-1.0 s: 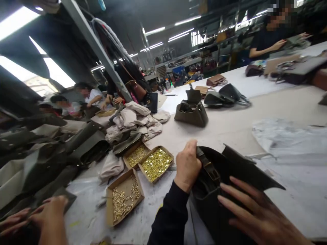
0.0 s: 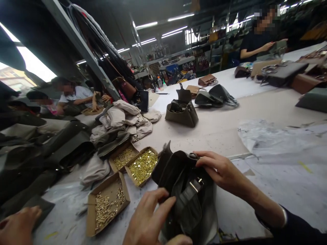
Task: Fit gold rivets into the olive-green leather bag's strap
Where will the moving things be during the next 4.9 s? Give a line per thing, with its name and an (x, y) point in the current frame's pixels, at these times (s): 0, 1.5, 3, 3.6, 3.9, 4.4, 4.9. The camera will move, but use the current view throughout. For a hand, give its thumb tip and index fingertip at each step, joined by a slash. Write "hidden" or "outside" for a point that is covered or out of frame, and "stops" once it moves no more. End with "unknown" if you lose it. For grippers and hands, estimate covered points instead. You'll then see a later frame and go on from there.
olive-green leather bag with buckled strap: (186, 197) (196, 192) (194, 194) (185, 200) (181, 198) (163, 203) (172, 199)
left hand: (186, 239)/(173, 203) (192, 170)/(194, 169) (198, 180)/(202, 175) (184, 187)/(184, 188) (190, 190)/(190, 188) (34, 220)/(43, 220) (11, 239)/(30, 242)
right hand: (205, 163)/(198, 167) (207, 166)/(200, 163) (207, 174)/(200, 170) (171, 159)/(170, 163) (150, 170)/(148, 172) (155, 166)/(154, 170) (153, 168)/(153, 171)

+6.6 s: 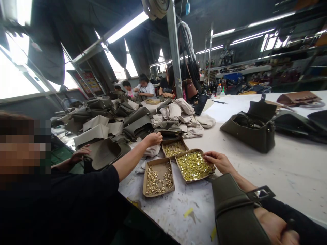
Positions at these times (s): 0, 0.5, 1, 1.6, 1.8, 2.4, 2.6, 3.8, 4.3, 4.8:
olive-green leather bag with buckled strap: (248, 218) hidden hidden outside outside outside outside (286, 243) (275, 240) outside
small gold rivet: hidden hidden (208, 151) (323, 217) (293, 209) (282, 205) (281, 205) (280, 204) hidden hidden
right hand: (204, 156)/(203, 157) (203, 153)/(203, 154) (209, 151)/(209, 150) outside (303, 218)/(295, 218) (293, 211)/(287, 213) (292, 211)/(286, 213) (289, 209)/(283, 207) (288, 232)/outside (275, 213)/(270, 220)

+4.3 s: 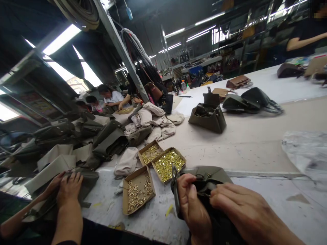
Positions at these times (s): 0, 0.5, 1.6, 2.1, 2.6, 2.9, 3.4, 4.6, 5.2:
olive-green leather bag with buckled strap: (215, 211) (218, 214) (230, 218) (232, 218) (224, 219) (227, 215) (221, 211) (220, 211) (218, 210)
left hand: (190, 186)/(192, 181) (178, 172)/(174, 166) (216, 176)/(223, 169) (215, 174)/(225, 165) (206, 168)/(211, 159) (208, 164)/(211, 161) stops
right hand: (218, 202)/(218, 214) (221, 186)/(219, 193) (228, 185)/(227, 188) (226, 185)/(225, 190) (214, 177)/(210, 183) (219, 174)/(214, 177) (218, 174)/(212, 174) (214, 173)/(213, 174) (211, 170)/(213, 172)

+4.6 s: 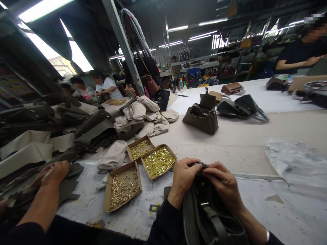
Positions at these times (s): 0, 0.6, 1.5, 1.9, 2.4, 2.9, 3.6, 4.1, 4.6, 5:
olive-green leather bag with buckled strap: (207, 211) (205, 210) (208, 215) (211, 218) (213, 218) (210, 216) (216, 219) (216, 217) (216, 216) (214, 214)
left hand: (200, 166)/(202, 162) (200, 164)/(201, 161) (200, 165)/(201, 163) (202, 174)/(203, 164) (200, 170)/(199, 162) (202, 169)/(199, 161) (203, 168)/(201, 161) (203, 170)/(200, 162) (204, 169)/(202, 163) (200, 171)/(202, 162)
right hand: (205, 173)/(203, 174) (203, 170)/(203, 172) (204, 168)/(202, 163) (206, 169)/(203, 165) (208, 192)/(212, 188) (209, 185)/(204, 188) (212, 185)/(210, 187) (209, 173)/(201, 162) (208, 173)/(203, 165) (207, 172)/(202, 166)

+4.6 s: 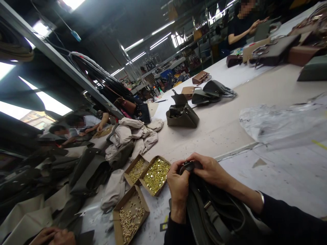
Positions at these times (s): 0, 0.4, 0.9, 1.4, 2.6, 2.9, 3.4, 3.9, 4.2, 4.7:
olive-green leather bag with buckled strap: (211, 208) (208, 207) (210, 206) (212, 204) (198, 190) (197, 195) (196, 200) (195, 200) (196, 197) (201, 200)
left hand: (190, 168)/(187, 163) (188, 171)/(187, 162) (187, 172)/(187, 161) (188, 171)/(187, 161) (194, 183)/(192, 174) (192, 181)/(192, 176) (191, 183)/(189, 178) (187, 182)/(188, 178) (187, 182)/(187, 175) (188, 172)/(190, 169)
right hand: (195, 170)/(188, 165) (193, 169)/(188, 165) (194, 169)/(188, 163) (197, 168)/(189, 159) (202, 176)/(193, 176) (202, 177)/(194, 177) (199, 179)/(191, 178) (198, 183)/(195, 186) (198, 178)/(194, 179) (198, 170)/(195, 168)

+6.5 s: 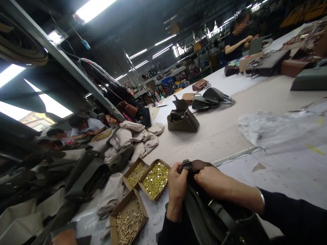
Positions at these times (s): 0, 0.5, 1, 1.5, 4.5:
olive-green leather bag with buckled strap: (212, 208) (212, 207) (209, 202) (203, 190) hidden
left hand: (187, 166)/(188, 166) (189, 170)/(190, 165) (189, 173)/(189, 168) (194, 180)/(193, 174) unknown
right hand: (203, 181)/(199, 184) (203, 180)/(198, 180) (198, 172)/(196, 169) (201, 173)/(194, 173) (120, 202)/(120, 203)

